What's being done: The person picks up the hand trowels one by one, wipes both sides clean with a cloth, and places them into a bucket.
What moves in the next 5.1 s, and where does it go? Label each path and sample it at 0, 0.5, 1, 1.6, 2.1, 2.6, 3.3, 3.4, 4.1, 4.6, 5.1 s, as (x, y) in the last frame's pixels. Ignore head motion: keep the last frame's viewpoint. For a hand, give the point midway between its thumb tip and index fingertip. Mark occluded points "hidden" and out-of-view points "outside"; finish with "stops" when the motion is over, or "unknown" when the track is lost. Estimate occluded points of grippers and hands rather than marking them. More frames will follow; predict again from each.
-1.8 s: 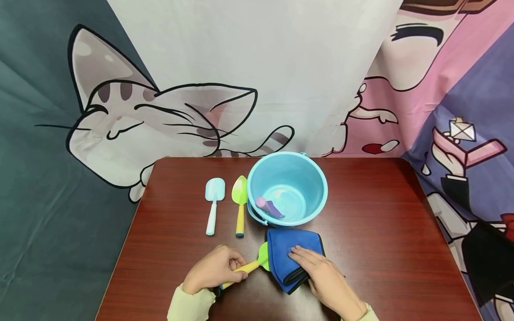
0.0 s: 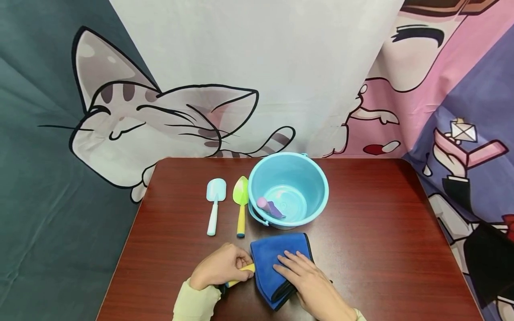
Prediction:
green trowel with yellow handle: (250, 268) (256, 264) (253, 263) (253, 258) (254, 261) (258, 262) (249, 267) (249, 268) (256, 263) stops
folded blue cloth: (281, 268) (294, 255) (307, 254) (317, 252) (312, 255) (293, 257) (276, 263) (276, 265) (285, 260) (300, 256) (298, 255)
left hand: (247, 276) (246, 276) (240, 276) (237, 267) (244, 276) (247, 278) (251, 276) (251, 276) (250, 273) (246, 273) (245, 275)
right hand: (285, 276) (302, 260) (321, 256) (337, 253) (333, 256) (314, 258) (293, 270) (289, 273) (296, 268) (311, 261) (320, 260)

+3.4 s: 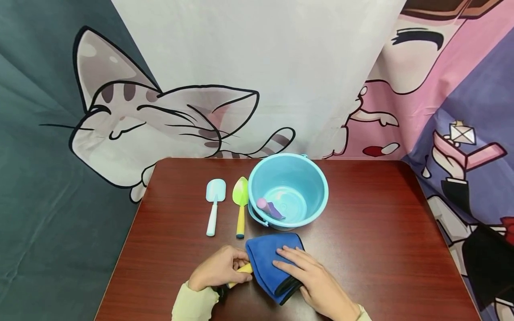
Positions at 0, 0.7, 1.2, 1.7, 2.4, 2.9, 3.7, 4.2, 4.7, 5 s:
green trowel with yellow handle: (248, 268) (255, 264) (256, 263) (256, 264) (249, 272) (256, 269) (241, 265) (236, 246) (251, 203) (260, 186)
folded blue cloth: (275, 266) (285, 261) (300, 257) (297, 256) (278, 270) (286, 264) (305, 259) stops
left hand: (250, 276) (250, 274) (246, 274) (245, 276) (248, 281) (252, 278) (226, 277) (218, 258) (236, 216) (247, 196)
right hand: (289, 273) (295, 269) (310, 262) (320, 260) (287, 276) (295, 271) (320, 262) stops

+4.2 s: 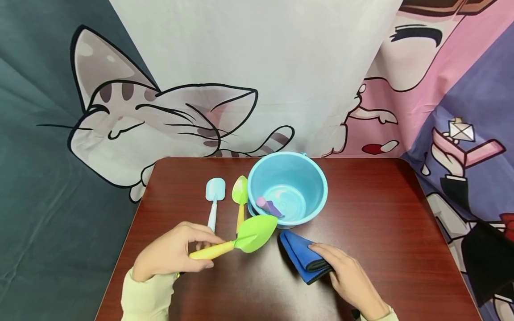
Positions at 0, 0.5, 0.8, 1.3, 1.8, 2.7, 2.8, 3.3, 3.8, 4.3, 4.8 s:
green trowel with yellow handle: (234, 244) (251, 202) (260, 185) (262, 189) (262, 185) (265, 194) (266, 195) (285, 206) stops
left hand: (218, 257) (236, 215) (247, 195) (256, 189) (262, 183) (268, 188) (268, 190) (259, 193) (212, 197) (204, 211) (211, 218)

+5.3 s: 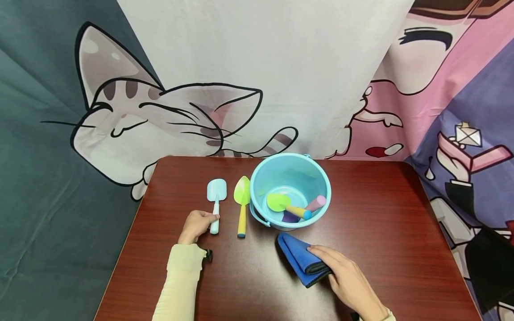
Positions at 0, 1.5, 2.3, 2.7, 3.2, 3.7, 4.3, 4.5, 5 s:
light blue trowel: (216, 204) (251, 265) (259, 276) (262, 273) (267, 266) (268, 270) (258, 272) (262, 271) (268, 265)
folded blue cloth: (304, 259) (291, 262) (289, 270) (292, 266) (305, 256) (295, 262) (286, 269) (287, 267) (304, 256)
left hand: (215, 219) (230, 281) (257, 280) (253, 281) (245, 279) (245, 281) (252, 278) (250, 279) (244, 275)
right hand: (321, 260) (312, 266) (293, 277) (297, 270) (322, 258) (316, 265) (292, 276) (297, 271) (319, 257)

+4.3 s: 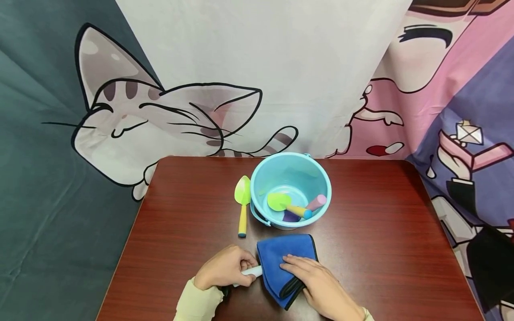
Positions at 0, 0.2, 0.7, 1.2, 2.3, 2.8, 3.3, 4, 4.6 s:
light blue trowel: (257, 271) (260, 269) (265, 263) (260, 258) (264, 256) (257, 260) (255, 259) (266, 254) (268, 258)
folded blue cloth: (287, 268) (288, 266) (305, 255) (318, 253) (304, 257) (287, 264) (286, 264) (301, 255) (301, 257)
left hand: (253, 278) (251, 278) (245, 275) (240, 272) (251, 264) (256, 265) (258, 263) (252, 261) (253, 264)
right hand: (293, 275) (297, 271) (320, 256) (340, 254) (326, 257) (308, 265) (297, 271) (315, 260) (322, 260)

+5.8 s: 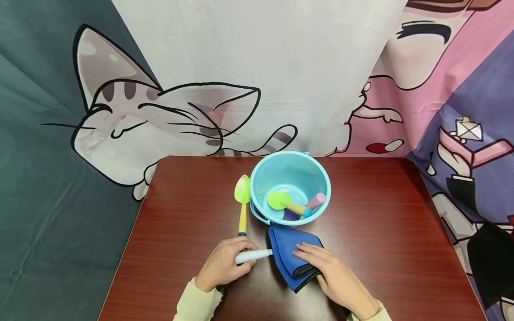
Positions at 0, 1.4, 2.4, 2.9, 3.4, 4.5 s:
light blue trowel: (265, 253) (237, 229) (263, 193) (264, 193) (263, 198) (291, 211)
folded blue cloth: (296, 256) (314, 258) stops
left hand: (254, 258) (217, 236) (249, 193) (258, 189) (264, 193) (232, 201)
right hand: (310, 264) (334, 257) (331, 258) stops

